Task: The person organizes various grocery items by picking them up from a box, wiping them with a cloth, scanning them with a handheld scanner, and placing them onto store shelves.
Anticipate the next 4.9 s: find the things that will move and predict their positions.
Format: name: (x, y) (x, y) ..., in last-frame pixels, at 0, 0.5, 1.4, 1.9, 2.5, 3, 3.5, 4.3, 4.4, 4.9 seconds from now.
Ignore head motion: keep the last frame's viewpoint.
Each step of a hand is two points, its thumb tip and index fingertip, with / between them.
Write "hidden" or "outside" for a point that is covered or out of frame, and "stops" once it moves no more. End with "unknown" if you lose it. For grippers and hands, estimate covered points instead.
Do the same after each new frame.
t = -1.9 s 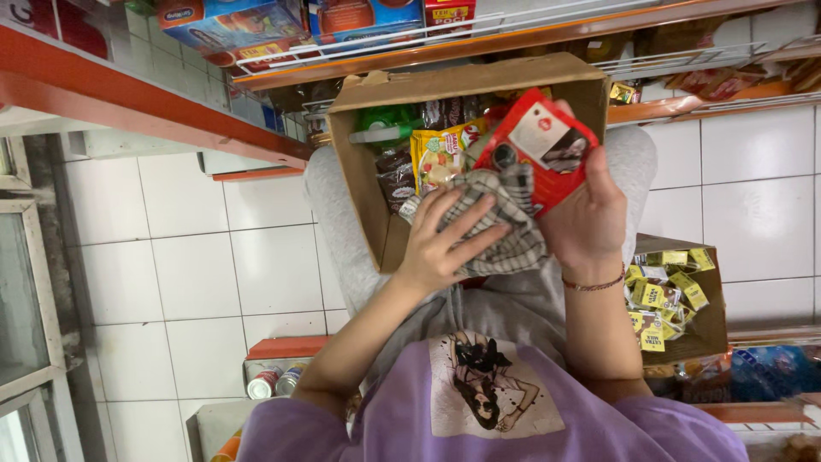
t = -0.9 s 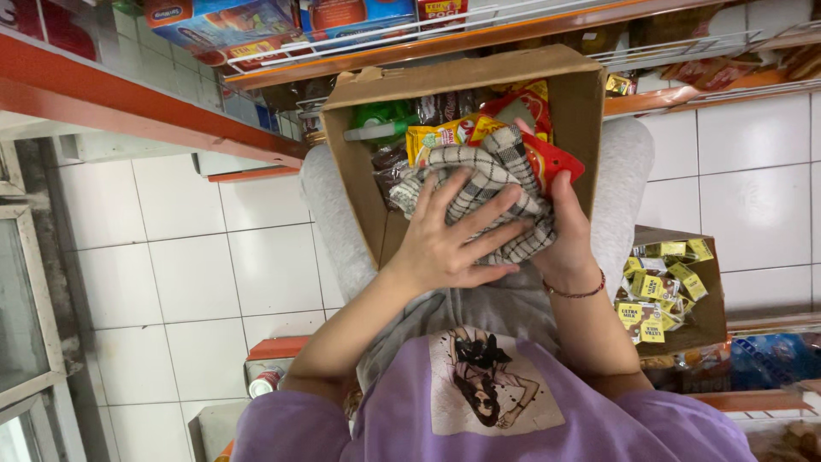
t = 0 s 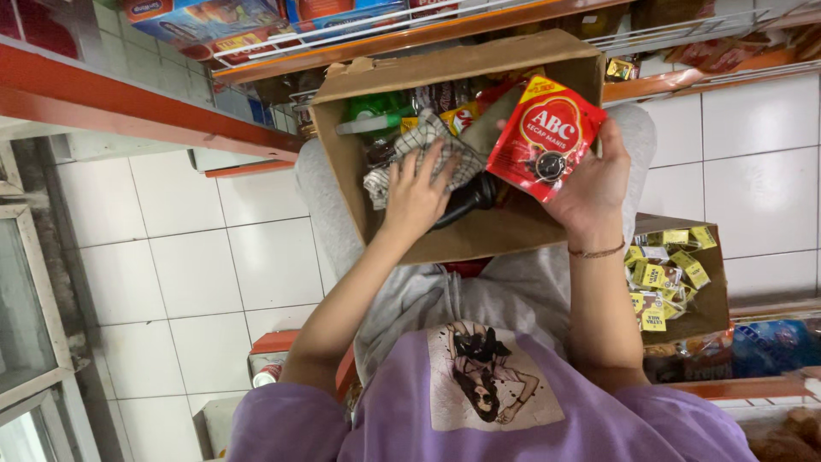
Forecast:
red ABC soy sauce pouch: (546, 136) (563, 148) (539, 142) (506, 144) (494, 148) (509, 146) (552, 143) (528, 127) (548, 122) outside
checkered cloth: (423, 157) (402, 164) stops
black handheld barcode scanner: (472, 196) (476, 187) (459, 166) (487, 210) (479, 218) (483, 214) (457, 198) stops
left hand: (447, 192)/(454, 155) (466, 205)/(465, 176) (453, 179)/(460, 170) (485, 245)/(479, 203) (477, 252)/(470, 212) (479, 247)/(471, 210) (447, 219)/(445, 184) (527, 134)/(530, 122) (538, 107)/(544, 95) outside
right hand: (609, 116)/(546, 96) (582, 133)/(510, 126) (593, 137)/(561, 116) (570, 134)/(519, 130) (567, 131)/(507, 129) (580, 130)/(518, 125) (569, 175)/(575, 115) (557, 167)/(595, 98) (576, 131)/(601, 83) outside

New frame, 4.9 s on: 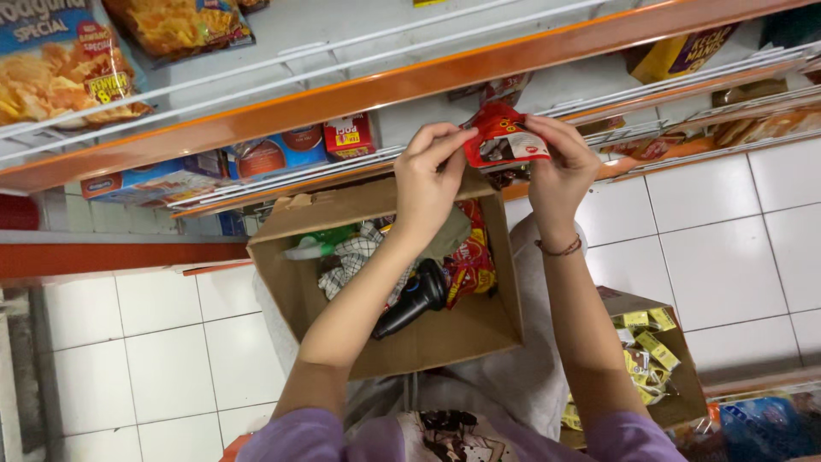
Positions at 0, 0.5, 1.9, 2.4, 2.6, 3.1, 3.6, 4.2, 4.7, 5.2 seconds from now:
red ABC soy sauce pouch: (504, 139) (494, 115) (469, 125) stops
red ABC soy sauce pouch: hidden hidden (448, 239) (449, 232) (450, 229) (426, 298) (493, 231) (543, 117) (554, 102) (527, 103)
olive green cloth: (449, 234) (449, 234) (442, 235) (398, 238) (389, 238) stops
left hand: (459, 148)/(472, 128) (461, 119)/(457, 111) (434, 266)/(431, 231) (387, 262)/(376, 237) (378, 265)/(366, 238) (421, 306)/(420, 286) (489, 248)/(483, 220) (518, 142)/(506, 97) (524, 147)/(502, 84) (524, 154)/(492, 93)
right hand: (537, 147)/(530, 120) (523, 102)/(523, 105) (486, 277)/(489, 275) (458, 264)/(459, 239) (459, 264)/(459, 252) (421, 313)/(423, 306) (514, 242)/(519, 226) (566, 117)/(568, 104) (558, 94)/(560, 84) (549, 90)/(550, 87)

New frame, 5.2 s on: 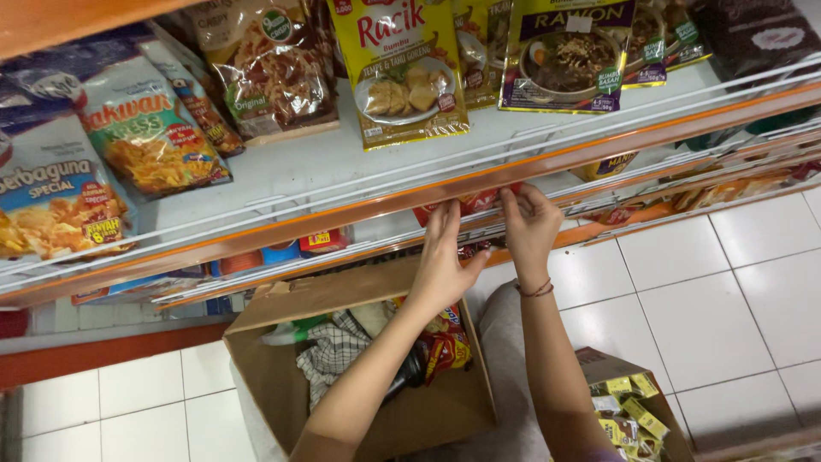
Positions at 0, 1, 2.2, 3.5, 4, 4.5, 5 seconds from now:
red ABC soy sauce pouch: (430, 315) (430, 315) (429, 343) (449, 216) (446, 220) (445, 222) (449, 208)
left hand: (487, 253)/(452, 199) (424, 366)/(425, 359) (425, 355)/(420, 333) (421, 231)/(418, 226) (422, 235)/(420, 227) (437, 247)/(409, 219) (417, 321)/(417, 310)
right hand: (505, 190)/(506, 187) (517, 315)/(527, 299) (474, 399)/(473, 385) (470, 212)/(471, 210) (465, 208)/(470, 207) (463, 210)/(472, 212) (489, 274)/(497, 276)

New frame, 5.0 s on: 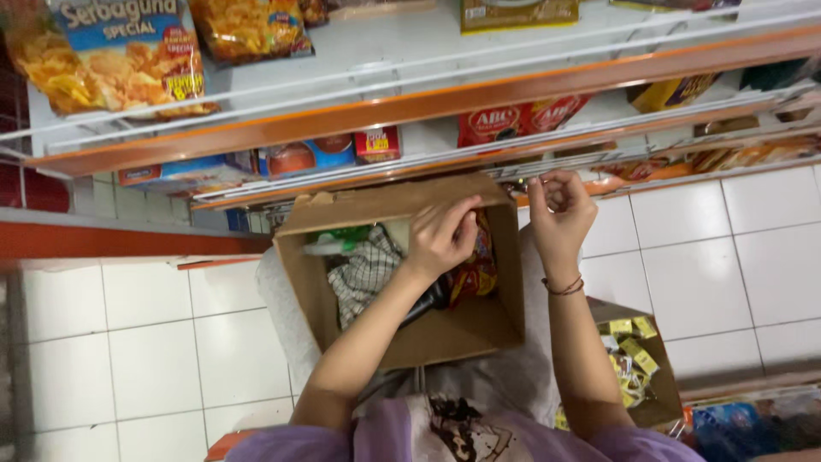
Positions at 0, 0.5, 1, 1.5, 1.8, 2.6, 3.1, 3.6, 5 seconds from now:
dark red Sedaap pouch: (478, 250) (478, 250) (471, 262) (455, 304) (473, 306) (509, 292) (488, 313) (488, 292) (500, 279)
olive green cloth: (399, 235) (399, 235) (399, 235) (399, 235) (399, 235) (412, 246) (436, 321) (452, 400) (408, 328)
left hand: (467, 210)/(471, 196) (436, 291)/(440, 275) (471, 247)/(470, 234) (441, 297)/(441, 287) (446, 294)/(449, 284) (422, 250)/(416, 220) (455, 305)/(445, 269) (442, 391)/(459, 379) (419, 341)/(401, 289)
right hand: (534, 179)/(543, 182) (505, 276)/(507, 277) (501, 313)/(501, 311) (452, 335)/(465, 286) (474, 313)/(481, 285) (542, 307)/(524, 279) (514, 322)/(478, 290) (553, 299)/(517, 245) (575, 288)/(551, 236)

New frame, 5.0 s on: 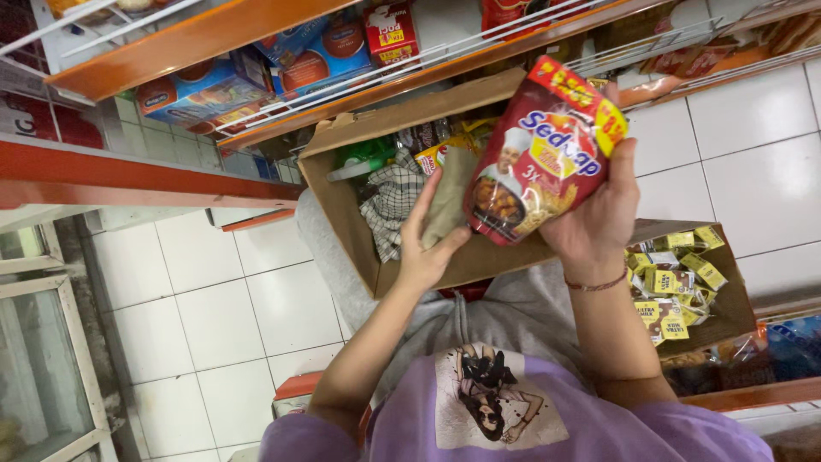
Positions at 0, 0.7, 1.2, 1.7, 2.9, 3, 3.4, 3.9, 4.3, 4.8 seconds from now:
dark red Sedaap pouch: (545, 151) (529, 169) (537, 186) (525, 186) (589, 174) (583, 178) (549, 189) (481, 202) (477, 210) (459, 183)
checkered cloth: (395, 205) (395, 205) (395, 205) (395, 205) (395, 205) (395, 205) (386, 211) (393, 255) (390, 237) (408, 233)
olive green cloth: (452, 195) (485, 209) (496, 178) (470, 141) (471, 184) (458, 179) (471, 191) stops
left hand: (462, 231)/(439, 180) (474, 237)/(492, 220) (495, 250)/(507, 191) (467, 184)/(489, 141) (494, 207)/(487, 173) (485, 208)/(479, 170) (403, 223)/(404, 207) (478, 281)/(444, 222) (462, 243)/(446, 193) (481, 262)/(479, 220)
right hand: (636, 134)/(604, 84) (558, 165)/(529, 156) (575, 184)/(526, 158) (576, 164)/(526, 146) (647, 148)/(608, 134) (634, 156)/(594, 144) (589, 168)/(558, 158) (480, 211)/(458, 205) (482, 205)/(449, 199) (510, 172)/(465, 161)

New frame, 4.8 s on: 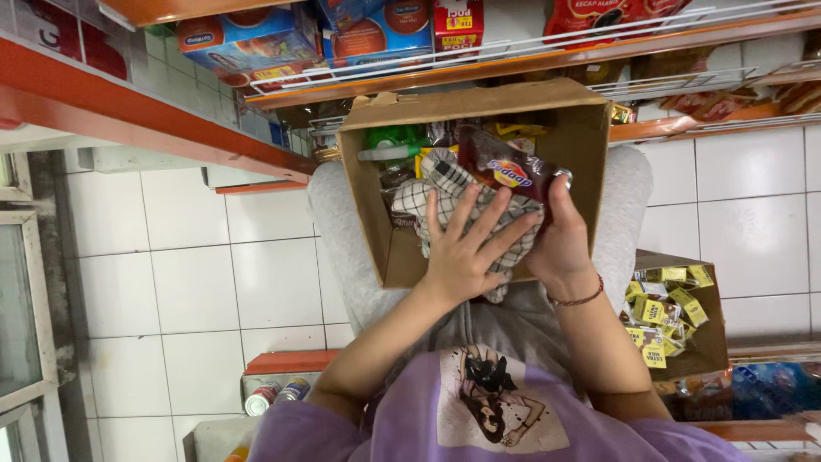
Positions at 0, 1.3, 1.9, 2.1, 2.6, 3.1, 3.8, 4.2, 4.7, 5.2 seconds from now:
dark red Sedaap pouch: (507, 177) (526, 183) (521, 226) (541, 218) (567, 166) (536, 188) (533, 167) (580, 164) (591, 161) (567, 159)
checkered cloth: (464, 216) (466, 213) (468, 195) (468, 195) (414, 195) stops
black handheld barcode scanner: (476, 228) (476, 228) (476, 228) (476, 228) (476, 228) (476, 228) (476, 228) (496, 206) (529, 210) (616, 240)
left hand: (511, 260)/(525, 216) (485, 272)/(534, 230) (508, 198)/(489, 136) (530, 224)/(528, 165) (435, 208)/(453, 186) (524, 249)/(514, 191) (490, 198)/(498, 173) (476, 229)/(472, 199) (499, 251)/(492, 226) (545, 296)/(552, 247)
right hand: (564, 173)/(515, 156) (576, 189)/(535, 170) (543, 226)/(501, 200) (549, 213)/(511, 188) (647, 166)/(602, 127) (574, 180)/(536, 158) (547, 231)/(539, 190) (586, 218)/(599, 180) (585, 218)/(625, 169) (563, 210)/(605, 165)

